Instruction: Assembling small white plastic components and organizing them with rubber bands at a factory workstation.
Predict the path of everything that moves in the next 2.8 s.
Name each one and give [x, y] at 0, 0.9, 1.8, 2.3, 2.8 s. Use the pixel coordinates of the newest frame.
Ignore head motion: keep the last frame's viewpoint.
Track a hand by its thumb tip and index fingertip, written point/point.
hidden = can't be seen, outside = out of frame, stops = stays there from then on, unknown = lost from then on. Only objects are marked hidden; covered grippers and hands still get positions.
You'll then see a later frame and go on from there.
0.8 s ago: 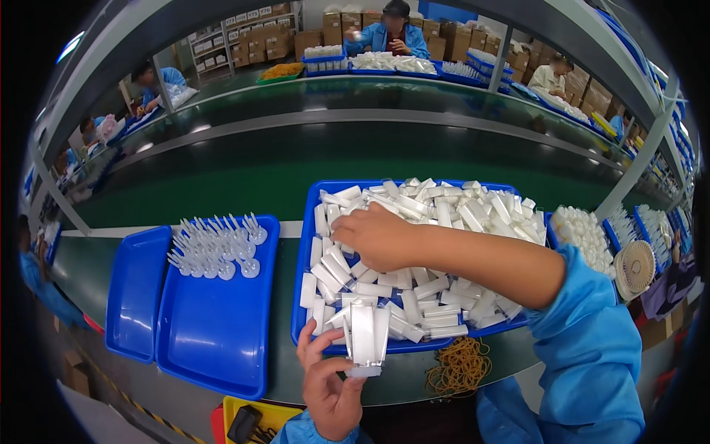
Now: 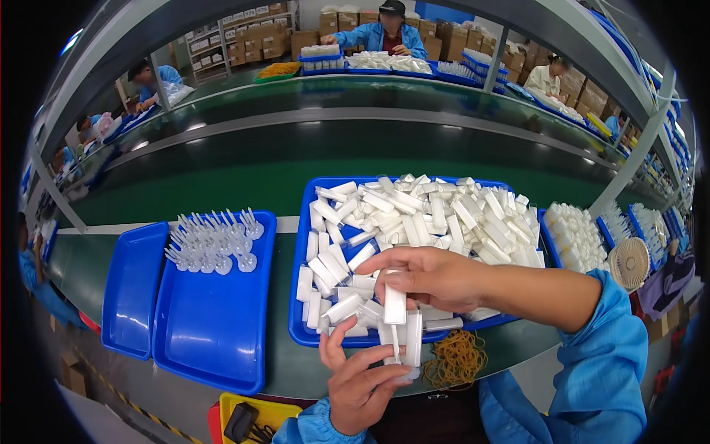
bundle of white plastic components: [402, 344] [455, 389] [430, 419] [405, 393] [398, 376]
left hand: [405, 377]/[408, 370] [447, 417]/[450, 414] [450, 441]/[448, 416] [437, 407]/[426, 391] [431, 399]/[426, 380]
right hand: [386, 279]/[363, 277] [457, 376]/[457, 369] outside/[416, 431] [456, 342]/[458, 339] [441, 362]/[440, 354]

